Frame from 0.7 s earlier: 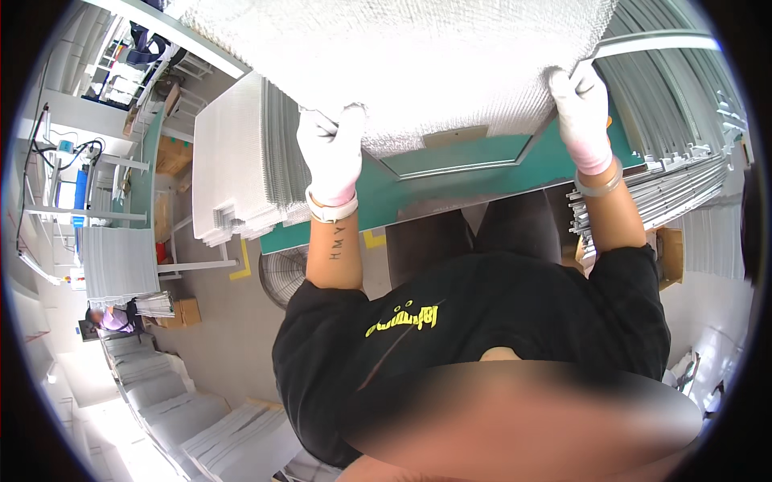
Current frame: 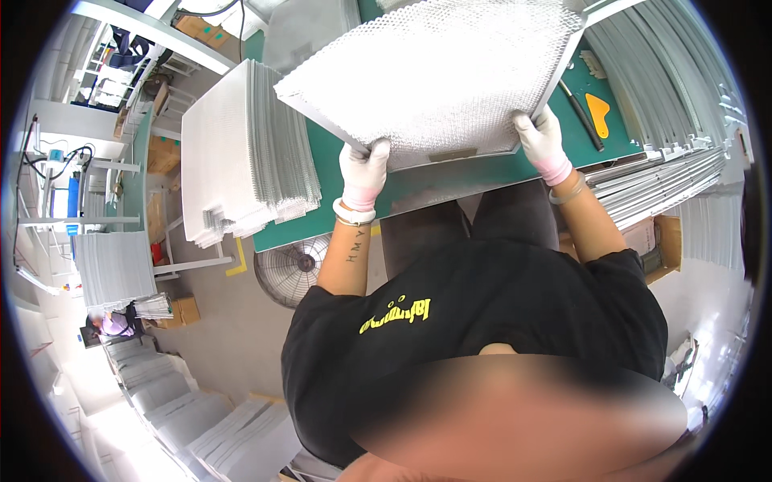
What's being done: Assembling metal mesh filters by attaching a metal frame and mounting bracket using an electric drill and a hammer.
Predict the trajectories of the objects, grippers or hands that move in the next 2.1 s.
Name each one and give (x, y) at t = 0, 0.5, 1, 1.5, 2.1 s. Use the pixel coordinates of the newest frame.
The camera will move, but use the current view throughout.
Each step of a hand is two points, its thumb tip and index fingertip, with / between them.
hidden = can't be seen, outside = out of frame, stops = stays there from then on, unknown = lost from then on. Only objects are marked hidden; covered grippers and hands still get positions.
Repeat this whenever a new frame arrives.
metal mesh filter with frame: (440, 82) (440, 82) (456, 87) (460, 97) (528, 184)
left hand: (386, 140)/(373, 121) (320, 102)/(310, 88) (339, 107)/(331, 91) (349, 136)/(349, 135) (520, 296)/(544, 285)
right hand: (513, 111)/(509, 92) (542, 42)/(537, 21) (569, 57)/(550, 31) (552, 54)/(549, 36) (600, 78)/(579, 86)

